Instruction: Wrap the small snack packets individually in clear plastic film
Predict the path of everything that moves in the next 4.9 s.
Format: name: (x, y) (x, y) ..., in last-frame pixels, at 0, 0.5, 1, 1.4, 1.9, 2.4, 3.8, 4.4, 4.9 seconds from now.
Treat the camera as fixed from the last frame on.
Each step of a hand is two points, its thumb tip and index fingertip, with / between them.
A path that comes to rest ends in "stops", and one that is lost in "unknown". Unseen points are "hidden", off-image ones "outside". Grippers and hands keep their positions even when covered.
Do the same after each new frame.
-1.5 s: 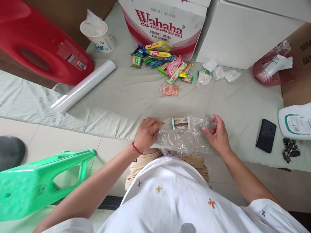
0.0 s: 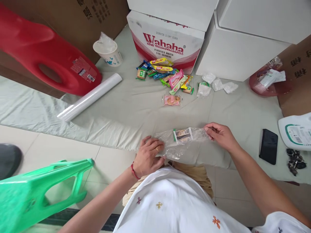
green-edged cracker packet: (183, 135) (181, 136) (178, 136) (189, 134) (192, 135) (177, 133) (180, 144) (182, 151) (216, 133)
clear plastic film sheet: (183, 141) (180, 136) (176, 136) (189, 134) (191, 135) (177, 132) (179, 144) (181, 151) (216, 133)
left hand: (166, 156)/(167, 149) (156, 136)/(153, 135) (158, 135)/(157, 136) (181, 135)/(188, 134) (180, 137)/(185, 134) (178, 137)/(179, 133) (180, 136)/(181, 140) (180, 143)/(182, 146) (164, 136)/(166, 137)
right hand: (204, 128)/(204, 131) (204, 124)/(203, 120) (181, 137)/(176, 131) (193, 134)/(189, 123) (197, 134)/(199, 131) (178, 131)/(175, 128) (182, 136)/(179, 136) (185, 141)/(182, 141) (220, 124)/(223, 130)

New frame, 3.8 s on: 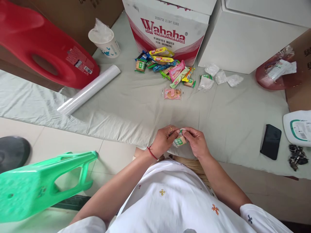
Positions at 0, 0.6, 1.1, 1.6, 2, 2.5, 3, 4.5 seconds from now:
green-edged cracker packet: (180, 138) (182, 145) (217, 127) hidden hidden hidden hidden hidden
clear plastic film sheet: (179, 138) (181, 145) (217, 127) hidden hidden hidden hidden hidden
clear plastic film sheet: (206, 83) (206, 83) (206, 83) (206, 83) (204, 82) (189, 135) (186, 140) (177, 138)
left hand: (180, 130)/(181, 134) (180, 137)/(182, 140) (164, 130)/(166, 131) (152, 132)/(158, 127) (156, 133)/(160, 133) (187, 136)/(183, 129) (187, 135)/(185, 137) (170, 125)/(165, 131)
right hand: (182, 131)/(179, 131) (185, 135)/(183, 136) (222, 119)/(224, 125) (248, 88)/(243, 96) (209, 84)/(207, 83) (198, 133)/(198, 134) (192, 132)/(194, 136) (198, 130)/(200, 131)

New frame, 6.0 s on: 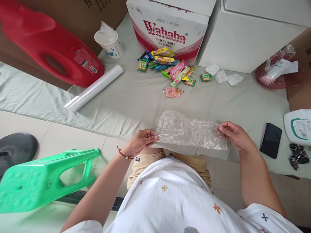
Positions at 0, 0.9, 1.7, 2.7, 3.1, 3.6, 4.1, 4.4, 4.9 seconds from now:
clear plastic film sheet: (190, 131) (176, 133) (175, 123) (188, 130) (187, 130) (182, 131) (182, 131) (184, 128) (185, 125)
right hand: (219, 128)/(220, 130) (174, 122)/(171, 123) (198, 138)/(192, 137) (206, 142)/(200, 141) (225, 139)/(219, 136) (202, 118)/(206, 115) (198, 113)/(195, 111) (178, 109)/(176, 110) (168, 97)/(169, 98)

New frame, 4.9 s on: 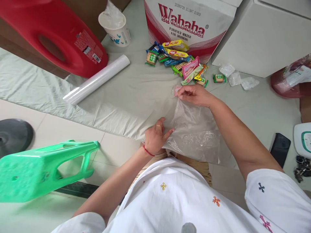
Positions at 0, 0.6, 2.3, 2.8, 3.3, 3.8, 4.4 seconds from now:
clear plastic film sheet: (194, 129) (186, 125) (183, 130) (183, 130) (180, 121) stops
left hand: (172, 129)/(164, 120) (159, 135)/(163, 135) (162, 133)/(156, 142) (161, 132)/(164, 129) (151, 123)/(158, 118) (158, 113)/(159, 113) (155, 108)/(157, 108)
right hand: (179, 98)/(179, 99) (166, 90)/(166, 93) (165, 97)/(163, 98) (162, 92)/(161, 94) (170, 136)/(170, 139) (182, 148)/(177, 143) (158, 153)/(153, 147)

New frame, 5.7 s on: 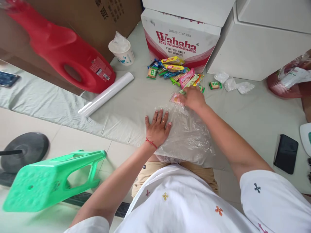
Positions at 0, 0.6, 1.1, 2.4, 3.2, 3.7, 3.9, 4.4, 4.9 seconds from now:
clear plastic film sheet: (186, 134) (179, 132) (179, 132) (179, 132) (179, 132) (179, 132) (177, 132) (174, 136) (176, 139)
pink clear snack packet: (177, 98) (182, 96) (192, 98) (176, 123) (176, 123) (176, 123) (176, 123) (176, 123) (176, 126)
green cracker packet: (200, 89) (200, 89) (200, 89) (200, 89) (189, 113) (176, 122) (177, 122) (177, 122) (177, 125)
left hand: (170, 123)/(168, 112) (164, 121)/(164, 110) (163, 120)/(164, 110) unknown
right hand: (179, 94)/(183, 93) (181, 99)/(183, 97) (190, 97)/(192, 93) (204, 99)/(204, 96) (189, 117)/(190, 109) (182, 115)/(181, 106) (182, 108)/(181, 97) (188, 113)/(187, 114) (193, 129)/(183, 127)

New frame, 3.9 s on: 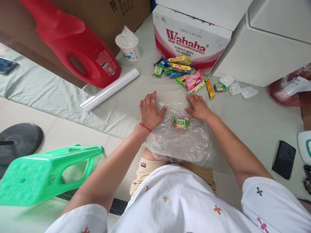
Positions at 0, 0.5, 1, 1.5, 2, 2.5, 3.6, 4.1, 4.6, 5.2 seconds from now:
clear plastic film sheet: (181, 132) (179, 136) (180, 140) (182, 139) (183, 139) (175, 127) (183, 124) (185, 123) (173, 119) (175, 123)
green cracker packet: (180, 122) (180, 122) (181, 125) (182, 127) (183, 125) (182, 125) (182, 125) (185, 125) (180, 125) (174, 125)
left hand: (165, 107)/(156, 93) (158, 114)/(162, 114) (152, 136)/(157, 136) (174, 132)/(181, 129) (173, 131)/(180, 131) (159, 115)/(161, 115) (175, 123)/(176, 116) (182, 131)/(186, 121) (181, 131)/(185, 124) (163, 126)/(161, 126)
right hand: (186, 109)/(186, 98) (194, 114)/(192, 115) (197, 130)/(187, 128) (196, 143)/(191, 137) (189, 150)/(184, 151) (183, 114)/(180, 117) (192, 119)/(194, 115) (199, 119)/(202, 119) (179, 118)/(179, 119) (173, 137)/(173, 121)

